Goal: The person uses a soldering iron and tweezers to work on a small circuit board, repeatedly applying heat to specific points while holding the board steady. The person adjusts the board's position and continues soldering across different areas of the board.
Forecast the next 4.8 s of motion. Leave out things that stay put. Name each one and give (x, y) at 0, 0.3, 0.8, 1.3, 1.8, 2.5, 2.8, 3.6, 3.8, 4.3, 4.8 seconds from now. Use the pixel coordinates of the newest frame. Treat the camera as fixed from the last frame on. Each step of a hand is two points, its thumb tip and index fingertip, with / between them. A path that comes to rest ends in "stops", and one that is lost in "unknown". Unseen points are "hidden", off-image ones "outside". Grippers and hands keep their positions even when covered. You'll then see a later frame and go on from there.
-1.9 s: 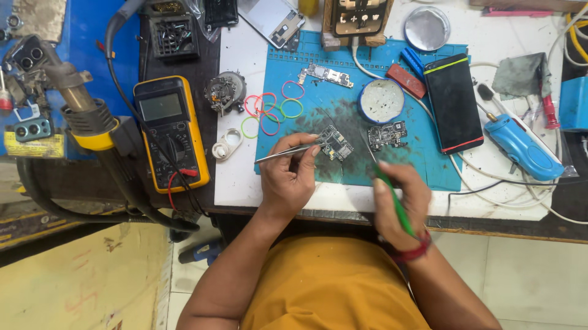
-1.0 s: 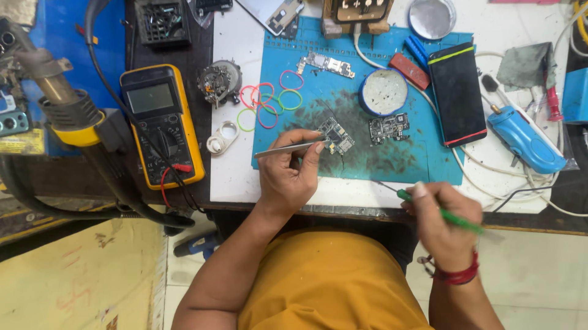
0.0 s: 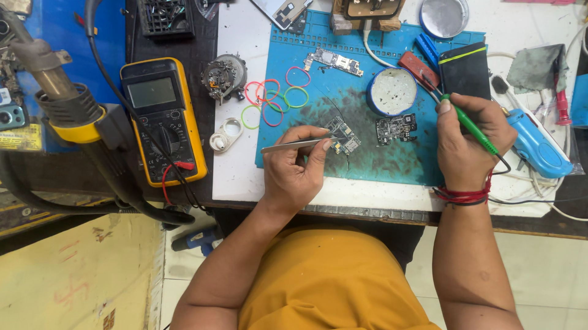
green soldering iron: (462, 116) (460, 113) (459, 115) (458, 114) (457, 114) (484, 130) (466, 161) (380, 185) (379, 186) (375, 184) (373, 185)
right hand: (448, 104)/(452, 103) (446, 101)/(451, 100) (445, 104)/(450, 102) (445, 104)/(449, 102) (443, 103)/(447, 101) (501, 132)/(485, 130) (491, 159)/(474, 161) (362, 171)/(370, 166) (361, 172)/(368, 167) stops

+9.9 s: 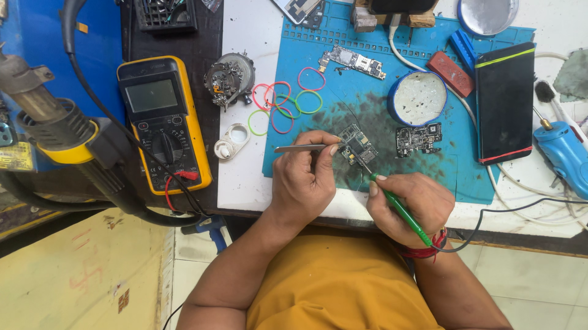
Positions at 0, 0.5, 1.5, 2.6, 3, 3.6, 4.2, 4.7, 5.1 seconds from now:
green soldering iron: (390, 198) (390, 198) (402, 203) (413, 197) (406, 205) (402, 203) (415, 197) (405, 204) (402, 203)
right hand: (374, 183)/(385, 180) (374, 182)/(385, 180) (383, 184)/(391, 179) (401, 181)/(405, 166) (388, 186)/(399, 186) (385, 185)/(394, 186) (394, 182)/(407, 178) (383, 186)/(394, 187) (379, 185)/(391, 185)

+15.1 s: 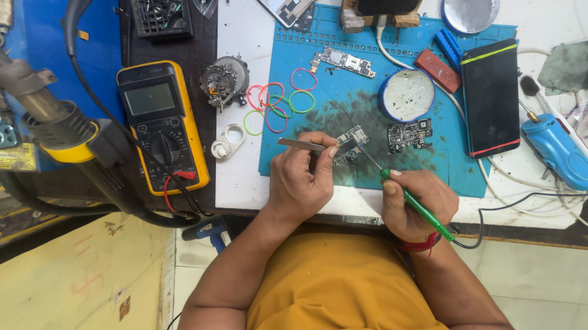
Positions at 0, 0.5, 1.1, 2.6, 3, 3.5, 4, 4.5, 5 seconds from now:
green soldering iron: (407, 195) (378, 170) (387, 178) (408, 198) (383, 176) (405, 203) stops
metal tweezers: (310, 146) (295, 150) (287, 157) (299, 149) (293, 151) (301, 158) (309, 158) stops
small circuit board with thin wires: (348, 145) (352, 150) (357, 161) (349, 156) (349, 157) (353, 157) stops
left hand: (333, 146)/(329, 143) (325, 148)/(325, 143) (319, 156)/(313, 148) (326, 149)/(323, 144) (321, 150)/(317, 145) (327, 156)/(326, 151) (333, 156)/(331, 152) stops
right hand: (386, 177)/(394, 173) (374, 168)/(367, 151) (360, 176)/(372, 160) (387, 183)/(392, 171) (358, 176)/(366, 151) (388, 188)/(398, 178) (384, 187)/(396, 185) stops

